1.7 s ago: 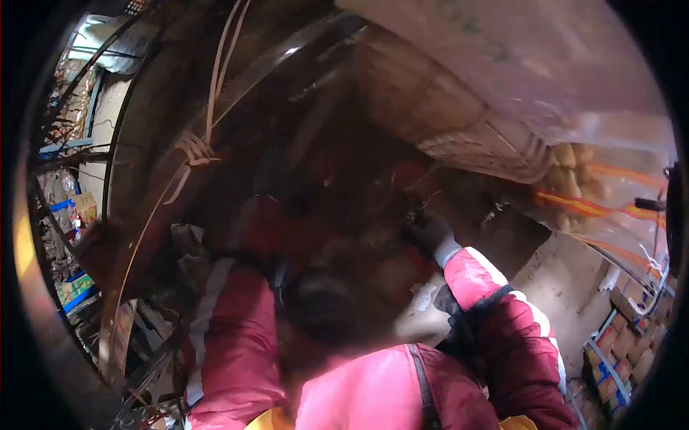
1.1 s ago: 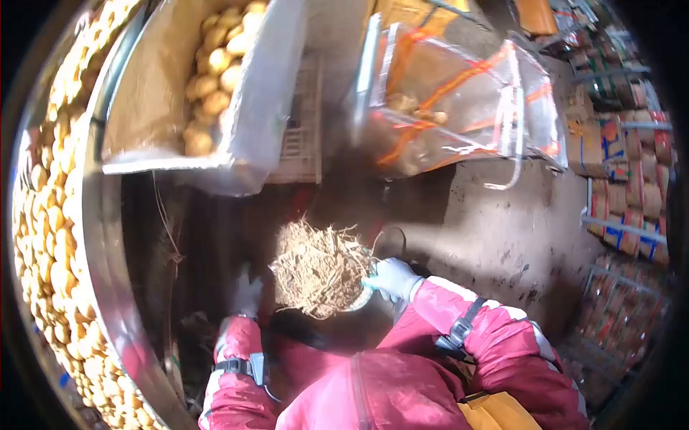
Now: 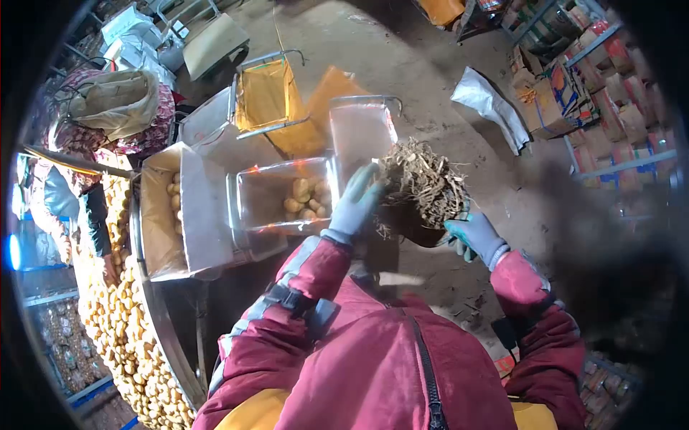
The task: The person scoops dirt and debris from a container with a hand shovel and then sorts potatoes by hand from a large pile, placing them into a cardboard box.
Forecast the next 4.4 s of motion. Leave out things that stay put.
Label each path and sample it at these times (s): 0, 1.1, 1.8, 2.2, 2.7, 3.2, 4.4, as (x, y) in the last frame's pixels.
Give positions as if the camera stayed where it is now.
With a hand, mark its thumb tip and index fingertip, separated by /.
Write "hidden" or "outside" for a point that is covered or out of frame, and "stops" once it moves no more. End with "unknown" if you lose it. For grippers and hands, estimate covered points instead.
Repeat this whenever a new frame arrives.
teal hand shovel: (422, 210) (403, 157) (397, 152) (395, 151) (404, 151) (392, 144) (485, 187)
clump of dirt and dry stalks: (422, 183) (402, 153) (397, 156) (397, 161) (403, 156) (397, 158) hidden
left hand: (377, 189)/(375, 170) (389, 163)/(383, 162) (387, 169)/(386, 160) (384, 171)/(380, 163) (404, 171)/(393, 160) (400, 185)/(398, 180) (364, 173)/(359, 174)
right hand: (448, 223)/(452, 236) (415, 160)/(426, 173) (413, 155)/(428, 165) (414, 156)/(429, 165) (416, 157)/(427, 170) (405, 148)/(407, 158) (506, 205)/(503, 212)

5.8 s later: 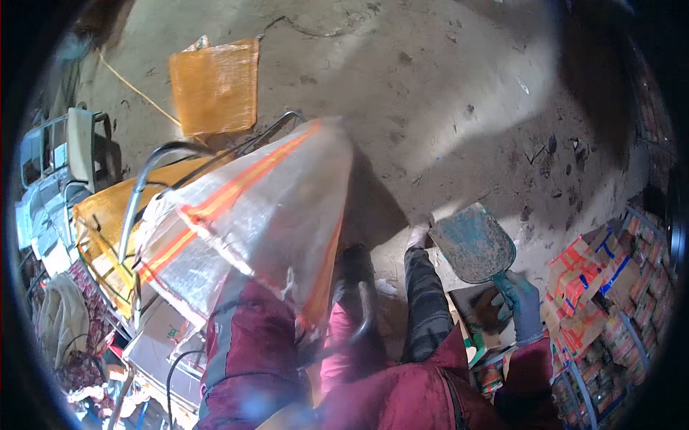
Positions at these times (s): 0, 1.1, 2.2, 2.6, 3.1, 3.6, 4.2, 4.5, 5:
teal hand shovel: (475, 245) outside outside (213, 421) (213, 388) (207, 389) stops
left hand: (302, 173)/(299, 176) outside outside outside outside outside outside outside outside/(216, 428)
right hand: (506, 278)/(501, 276) outside/(573, 399) outside (200, 404)/(208, 406) (197, 372)/(200, 364) (174, 420)/(174, 411) (193, 405)/(195, 399) (195, 364)/(194, 357) (183, 389)/(184, 381)

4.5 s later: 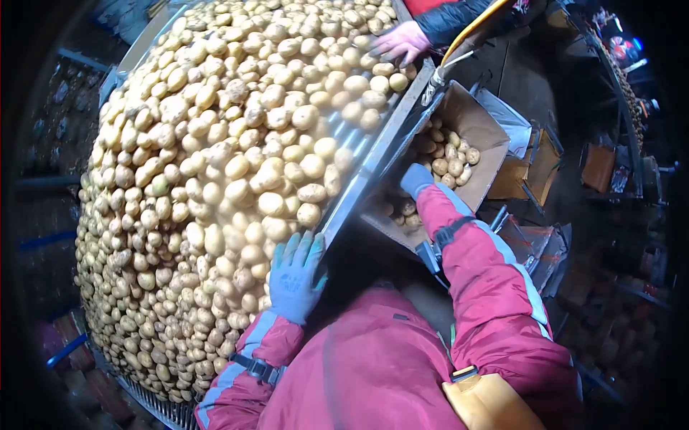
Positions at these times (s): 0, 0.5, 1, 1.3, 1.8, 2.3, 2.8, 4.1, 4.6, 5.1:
oval yellow potato: hidden (411, 168) (448, 180) (437, 208) (526, 241) hidden hidden hidden hidden hidden
round mottled potato: hidden hidden hidden hidden hidden hidden hidden (279, 17) (251, 38) (243, 53)
oval yellow potato: hidden hidden hidden hidden hidden hidden hidden hidden (221, 30) (211, 42)
left hand: (325, 269)/(320, 235) (322, 258)/(323, 231) (324, 263)/(324, 234) (325, 264)/(326, 234) (326, 266)/(327, 236) (300, 208)/(293, 176) (204, 244)/(185, 223) (216, 172)/(202, 153) (216, 170)/(204, 151) (215, 166)/(205, 151)
right hand: (401, 179)/(405, 178) (413, 172)/(404, 168) (460, 178)/(439, 167) (442, 185)/(426, 192) (531, 229)/(525, 228) (468, 163)/(456, 159) (293, 134)/(296, 101) (269, 20)/(279, 14) (240, 24)/(237, 31) (214, 39)/(214, 49)

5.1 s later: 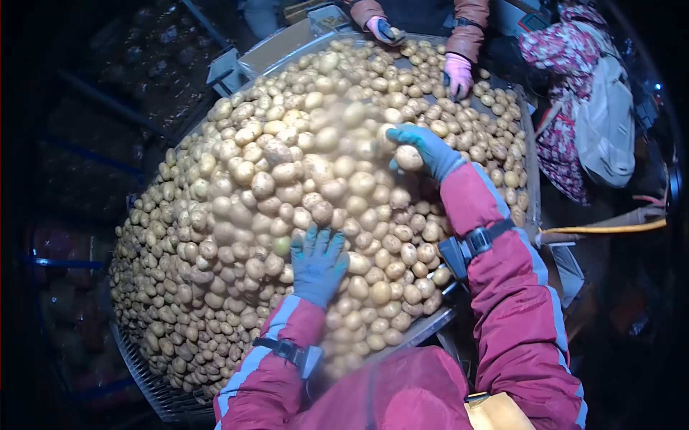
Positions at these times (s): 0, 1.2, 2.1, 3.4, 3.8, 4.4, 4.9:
round mottled potato: (408, 158) (398, 196) hidden hidden hidden hidden hidden
oval yellow potato: (388, 135) (372, 149) hidden hidden hidden hidden hidden
large oblong potato: hidden hidden hidden hidden hidden (307, 180) (422, 224)
right hand: (392, 134)/(382, 136) (380, 138)/(369, 134) (321, 142)/(320, 132) (561, 331)/(561, 322) (363, 184)/(360, 172) (315, 192)/(315, 172) (434, 214)/(418, 197)

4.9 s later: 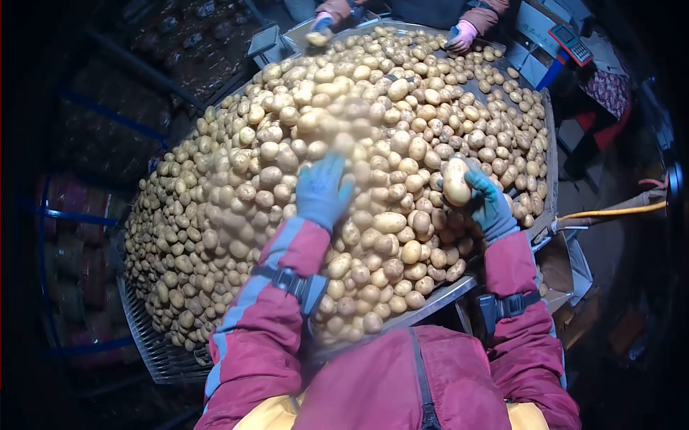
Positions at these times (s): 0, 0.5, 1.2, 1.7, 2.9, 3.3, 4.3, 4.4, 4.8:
large oblong potato: (456, 182) (492, 261) (521, 303) (538, 382) hidden hidden hidden hidden hidden
round pale potato: hidden (371, 107) (496, 253) (553, 358) hidden hidden hidden hidden hidden
large oval potato: hidden hidden hidden hidden (312, 134) (313, 132) (398, 253) (399, 258) (412, 265)
left hand: (351, 179)/(340, 155) (385, 120)/(359, 96) (493, 250)/(498, 248) (537, 353)/(541, 331) (331, 219)/(322, 193) (314, 144)/(304, 123) (400, 268)/(396, 240) (398, 271)/(398, 248) (335, 156)/(328, 142)
right hand: (469, 172)/(454, 159) (502, 236)/(475, 238) (534, 268)/(508, 264) (559, 365)/(543, 355) (441, 261)/(430, 257) (427, 250)/(417, 249) (402, 228)/(388, 231) (401, 233)/(389, 236) (419, 246)/(399, 247)

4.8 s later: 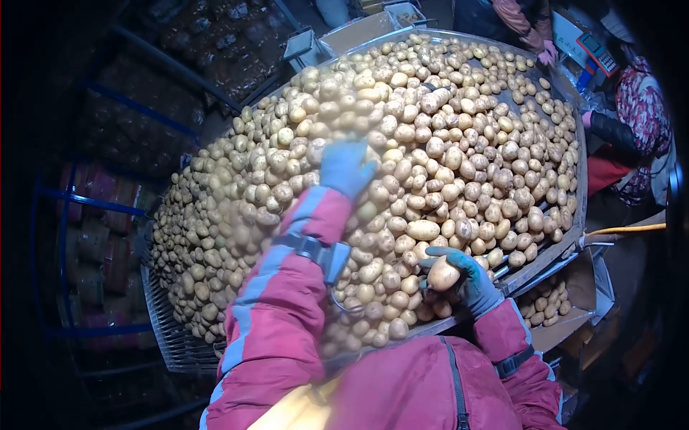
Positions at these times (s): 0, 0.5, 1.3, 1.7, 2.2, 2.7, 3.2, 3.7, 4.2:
large oval potato: (444, 273) (469, 282) (480, 295) (527, 353) hidden hidden hidden hidden hidden
round mottled potato: hidden (329, 107) (447, 210) (538, 323) hidden hidden hidden hidden hidden
round tan potato: hidden hidden hidden hidden hidden hidden hidden (526, 213) (510, 292)
round tan potato: hidden hidden hidden hidden hidden hidden hidden (460, 173) (500, 257)
left hand: (373, 161)/(367, 147) (335, 111)/(325, 101) (445, 217)/(449, 186) (507, 314)/(519, 287) (507, 304)/(513, 288) (447, 215)/(442, 180) (447, 213)/(447, 187) (466, 183)/(465, 169) (507, 257)/(508, 237)
right hand: (452, 255)/(432, 255) (474, 269)/(460, 265) (483, 255)/(464, 247) (542, 324)/(537, 316) (569, 389)/(578, 382) (540, 257)/(537, 247) (501, 198)/(510, 186) (535, 207)/(528, 205) (524, 255)/(497, 260)

